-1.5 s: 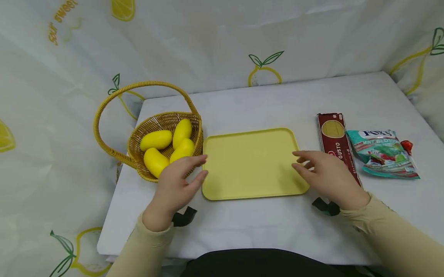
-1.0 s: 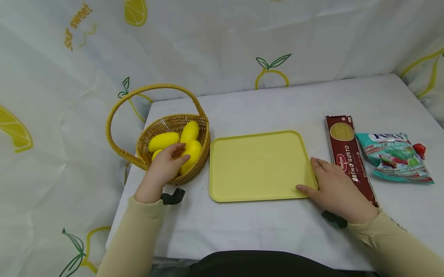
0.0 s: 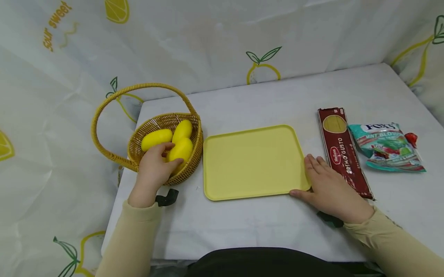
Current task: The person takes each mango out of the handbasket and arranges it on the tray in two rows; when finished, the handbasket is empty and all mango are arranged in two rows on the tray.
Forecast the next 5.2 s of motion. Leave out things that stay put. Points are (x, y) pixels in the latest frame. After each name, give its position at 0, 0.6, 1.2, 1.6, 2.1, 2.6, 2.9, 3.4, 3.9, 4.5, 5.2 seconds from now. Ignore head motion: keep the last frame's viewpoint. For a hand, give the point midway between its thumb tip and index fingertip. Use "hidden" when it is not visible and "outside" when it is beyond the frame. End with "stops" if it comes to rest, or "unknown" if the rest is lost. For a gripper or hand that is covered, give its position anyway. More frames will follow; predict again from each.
yellow mango: (180, 154) (196, 136) (270, 134) (283, 139) (282, 140) (278, 139) stops
yellow mango: (182, 132) (182, 132) (182, 132) (182, 132) (182, 132) (182, 132) (182, 132) (180, 136) (187, 137) (186, 130) (214, 135)
left hand: (182, 152) (195, 138) (268, 131) (283, 134) (279, 134) (226, 122) (172, 112) (163, 123) (184, 130) (183, 125) (209, 133)

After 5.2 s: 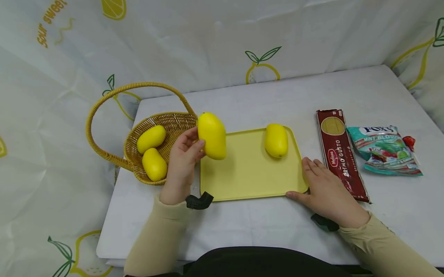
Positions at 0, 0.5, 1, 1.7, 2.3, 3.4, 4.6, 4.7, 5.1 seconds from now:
yellow mango: (212, 136) (231, 148) stops
yellow mango: (155, 165) (155, 165) (155, 165) (155, 165) (155, 165) (155, 165) (182, 146) (184, 145) (186, 145)
left hand: (207, 134) (228, 143) (226, 141) (224, 146) (221, 156) (134, 154) (177, 139) (180, 138) (184, 138)

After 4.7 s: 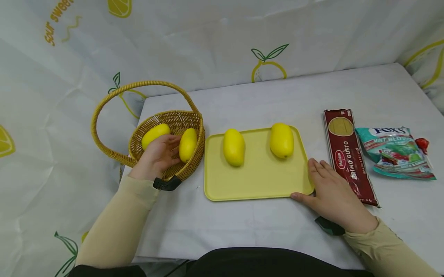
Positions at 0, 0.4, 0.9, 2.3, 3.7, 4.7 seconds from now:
yellow mango: (188, 145) (190, 144) (186, 137) (264, 174) stops
left hand: (184, 137) (188, 137) (183, 130) (270, 174) (219, 146) (150, 147)

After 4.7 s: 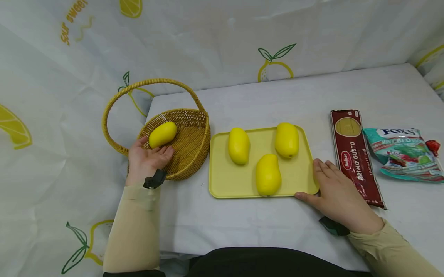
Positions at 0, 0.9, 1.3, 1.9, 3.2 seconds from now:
yellow mango: (162, 135) (177, 127) (184, 126) (184, 117) hidden
left hand: (157, 144) (170, 128) (182, 122) (181, 111) unknown

